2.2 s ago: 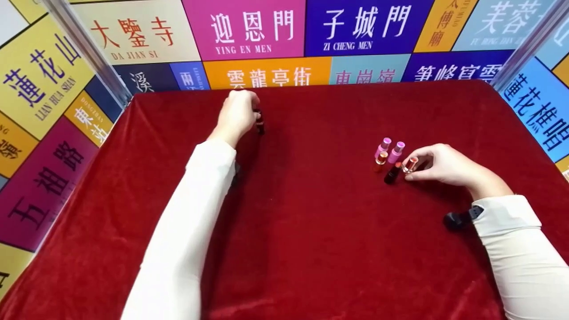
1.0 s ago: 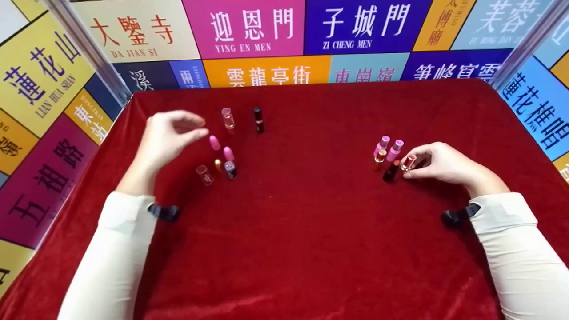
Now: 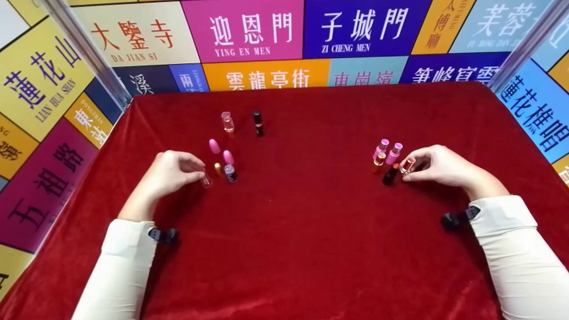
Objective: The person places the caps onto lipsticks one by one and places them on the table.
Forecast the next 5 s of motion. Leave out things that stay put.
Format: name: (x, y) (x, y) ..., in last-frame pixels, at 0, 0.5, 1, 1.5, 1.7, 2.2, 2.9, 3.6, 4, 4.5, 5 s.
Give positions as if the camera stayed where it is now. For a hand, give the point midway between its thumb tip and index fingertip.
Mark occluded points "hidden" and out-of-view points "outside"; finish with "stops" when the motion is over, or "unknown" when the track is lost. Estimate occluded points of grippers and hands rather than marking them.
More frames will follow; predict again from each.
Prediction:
clear lipstick cap: (205, 180) (201, 172) (232, 144) (259, 131) (258, 131) (255, 128) (262, 125) (272, 125) (280, 130) (286, 136) (293, 141)
gold lipstick with red base: (407, 166) (407, 166) (407, 166) (407, 166) (407, 166) (429, 143) (370, 125) (317, 142) (313, 146) (309, 149) (309, 150)
left hand: (210, 167) (207, 160) (239, 127) (263, 114) (260, 115) (257, 111) (261, 109) (270, 111) (277, 117) (286, 123) (293, 128)
right hand: (407, 172) (407, 172) (408, 172) (408, 172) (408, 171) (428, 147) (374, 130) (325, 144) (322, 148) (317, 151) (316, 152)

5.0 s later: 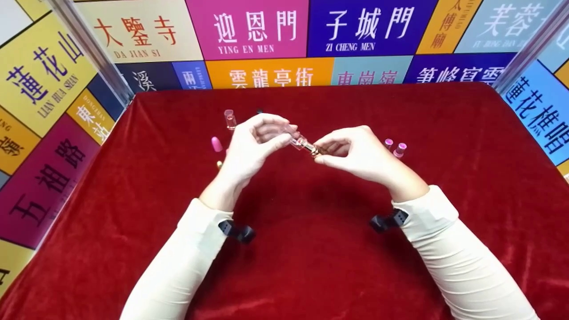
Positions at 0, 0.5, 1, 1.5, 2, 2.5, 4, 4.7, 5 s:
clear lipstick cap: (297, 140) (303, 145) (305, 147) (306, 148) (307, 149) (307, 149) (283, 107) (285, 106) (290, 107)
gold lipstick with red base: (313, 149) (314, 151) (314, 153) (314, 154) (315, 154) (316, 154) (288, 115) (287, 113) (292, 113)
left hand: (297, 126) (301, 130) (305, 133) (307, 134) (307, 136) (308, 137) (286, 94) (289, 93) (296, 92)
right hand: (320, 151) (318, 151) (317, 151) (318, 152) (318, 153) (318, 153) (414, 106) (415, 125) (410, 138)

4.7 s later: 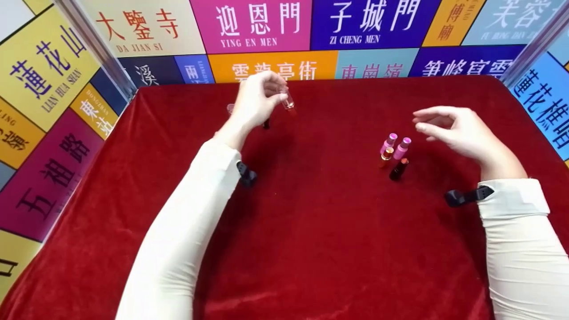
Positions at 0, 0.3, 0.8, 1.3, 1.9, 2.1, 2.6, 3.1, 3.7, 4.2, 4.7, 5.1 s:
clear lipstick cap: (288, 100) (293, 100) (300, 108) (294, 108) stops
gold lipstick with red base: (291, 107) (295, 107) (301, 114) (294, 116) stops
left hand: (292, 87) (300, 86) (306, 97) (299, 100) (297, 104) (298, 104) (299, 97) (294, 87) (247, 91) (220, 114) (223, 129) (227, 131)
right hand: (420, 119) (415, 132) (407, 149) (405, 151) stops

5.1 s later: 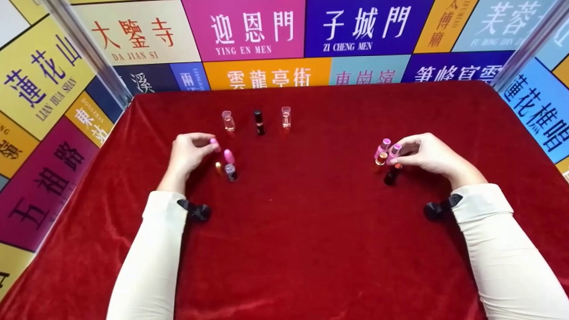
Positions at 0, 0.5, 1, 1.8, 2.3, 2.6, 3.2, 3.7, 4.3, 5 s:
pink lipstick cap: (215, 145) (210, 137) (224, 125) (250, 130) (252, 129) (255, 129) (262, 130) (279, 137) (296, 150) (311, 162)
pink lipstick tube: (394, 153) (394, 153) (394, 153) (395, 151) (411, 130) (401, 125) (357, 144) (334, 165) (326, 170) (324, 174)
left hand: (222, 138) (217, 129) (229, 113) (255, 120) (257, 118) (259, 118) (268, 119) (283, 128) (299, 140) (313, 152)
right hand: (396, 155) (396, 156) (396, 156) (397, 153) (411, 132) (402, 127) (361, 148) (340, 168) (333, 171) (328, 173)

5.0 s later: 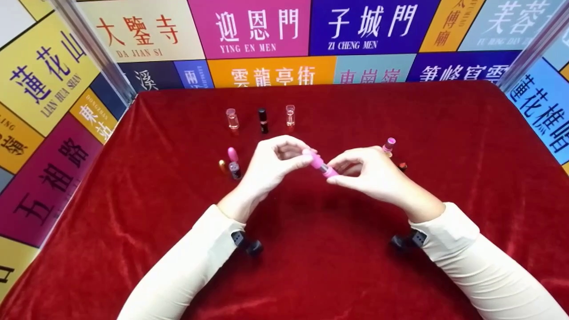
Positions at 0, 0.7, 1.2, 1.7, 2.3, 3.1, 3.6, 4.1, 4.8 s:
pink lipstick cap: (316, 161) (320, 165) (321, 166) (321, 167) (322, 169) (320, 170) (320, 169) (321, 167) (348, 118)
pink lipstick tube: (329, 172) (329, 173) (329, 174) (329, 174) (328, 176) (325, 178) (325, 179) (326, 175) (348, 137)
left hand: (318, 151) (321, 156) (323, 158) (324, 159) (325, 162) (325, 161) (324, 160) (322, 157) (237, 126)
right hand: (333, 172) (331, 170) (330, 172) (328, 169) (329, 173) (326, 174) (324, 174) (327, 170) (350, 123)

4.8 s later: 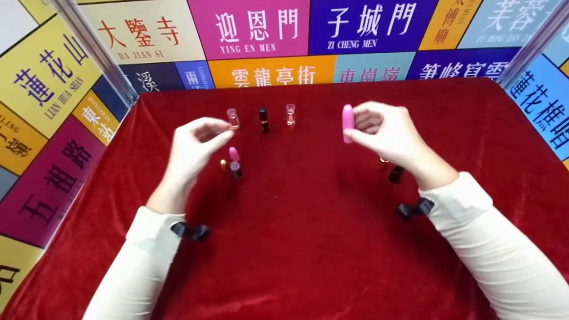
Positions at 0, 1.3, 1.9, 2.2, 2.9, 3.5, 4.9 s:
pink lipstick cap: (348, 116) (324, 105) (320, 112) stops
pink lipstick tube: (348, 135) (322, 119) (319, 125) stops
left hand: (238, 126) (231, 161) stops
right hand: (350, 122) (327, 108) (325, 114) (325, 115) (323, 94) (343, 80) (389, 158)

